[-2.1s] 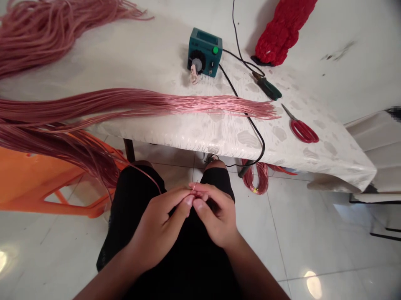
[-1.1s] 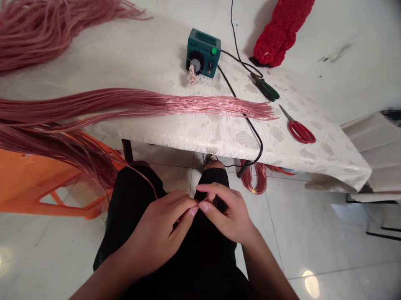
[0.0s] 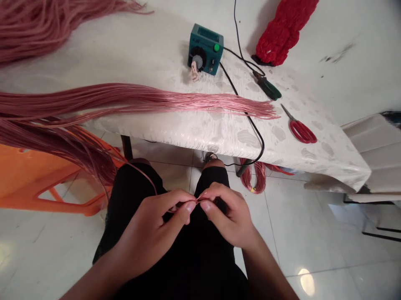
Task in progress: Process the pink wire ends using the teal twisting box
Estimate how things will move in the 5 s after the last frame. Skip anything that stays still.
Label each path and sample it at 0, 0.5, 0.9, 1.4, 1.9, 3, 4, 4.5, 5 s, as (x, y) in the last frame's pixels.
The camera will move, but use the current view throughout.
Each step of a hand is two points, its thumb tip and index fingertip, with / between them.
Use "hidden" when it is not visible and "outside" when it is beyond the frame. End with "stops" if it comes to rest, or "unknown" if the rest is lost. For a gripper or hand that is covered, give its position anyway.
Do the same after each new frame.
left hand: (191, 202)/(196, 211) (193, 203)/(200, 206) (194, 201)/(199, 201) (196, 204)/(198, 209) (195, 212)/(199, 219) (195, 216)/(198, 225) (194, 222)/(194, 234) (195, 227)/(190, 243) (193, 226)/(196, 241)
right hand: (203, 203)/(199, 203) (206, 202)/(204, 199) (204, 200)/(202, 201) (214, 199)/(211, 196) (208, 211)/(209, 215) (209, 212)/(209, 212) (203, 225)/(210, 239) (198, 228)/(209, 246) (200, 223)/(205, 245)

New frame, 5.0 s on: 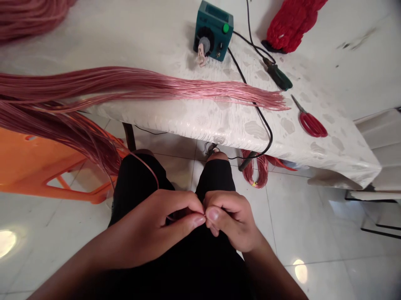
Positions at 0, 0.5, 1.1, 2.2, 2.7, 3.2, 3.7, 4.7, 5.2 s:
single pink wire: (154, 173) (154, 173) (153, 174) hidden hidden hidden (153, 59) (146, 79) (146, 81)
right hand: (206, 212)/(211, 233) (218, 202)/(219, 224) (210, 198)/(215, 221) unknown

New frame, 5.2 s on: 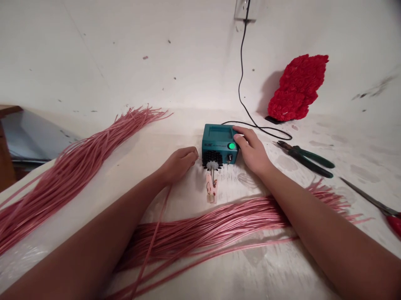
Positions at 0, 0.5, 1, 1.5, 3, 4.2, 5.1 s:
single pink wire: (157, 228) (156, 233) (156, 234) (155, 235) (160, 235) (164, 231) (165, 228)
left hand: (195, 159)/(191, 162) (197, 158)/(194, 162) (197, 157)/(194, 162) (197, 157)/(193, 162) (203, 154)/(200, 161) (201, 155)/(196, 163) (202, 155)/(197, 163)
right hand: (235, 134)/(232, 128) (236, 133)/(233, 128) (228, 138)/(229, 129) stops

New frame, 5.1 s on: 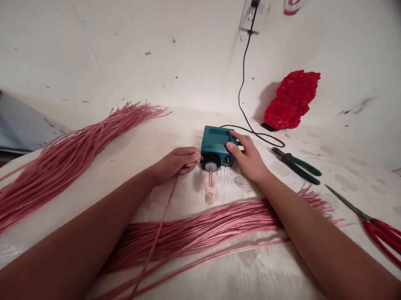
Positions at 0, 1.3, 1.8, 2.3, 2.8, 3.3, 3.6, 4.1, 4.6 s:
single pink wire: (160, 228) (160, 228) (160, 228) (161, 228) (160, 229) (159, 230) (160, 229) (162, 227) (163, 220)
right hand: (228, 144)/(229, 132) (228, 143)/(229, 132) (228, 143)/(228, 132) (228, 143)/(229, 132) (228, 143)/(229, 132) (228, 143)/(229, 132) (228, 143)/(229, 132) (231, 140)/(229, 132) (238, 136)/(229, 132)

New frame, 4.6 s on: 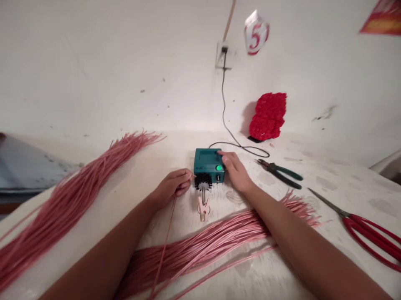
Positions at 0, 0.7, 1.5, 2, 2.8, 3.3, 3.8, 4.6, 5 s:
left hand: (194, 174)/(190, 182) outside unknown
right hand: (225, 157)/(218, 152) (273, 270)/(257, 262) unknown

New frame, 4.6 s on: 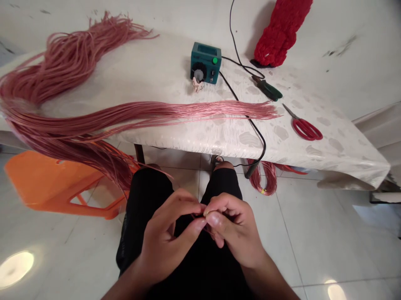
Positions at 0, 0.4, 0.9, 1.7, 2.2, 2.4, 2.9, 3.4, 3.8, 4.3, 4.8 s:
single pink wire: (168, 176) (168, 175) (164, 175) (171, 184) (175, 170) (164, 170) (177, 135) (178, 118) (167, 140) (171, 145) (172, 144)
left hand: (201, 218)/(208, 213) (196, 219)/(209, 213) (201, 221)/(198, 222) (199, 224)/(196, 237) (198, 202)/(201, 210) (196, 195)/(200, 202) (180, 110)/(181, 122) (189, 86)/(190, 96) (195, 92)/(194, 101) (192, 93)/(192, 99) (192, 95)/(191, 101)
right hand: (208, 215)/(205, 219) (207, 215)/(206, 221) (197, 229)/(200, 233) (204, 225)/(203, 225) (206, 200)/(207, 199) (203, 190)/(203, 190) (206, 89)/(196, 79) (198, 88)/(187, 83) (197, 88)/(185, 81) (196, 87)/(189, 86) (195, 87)/(187, 81)

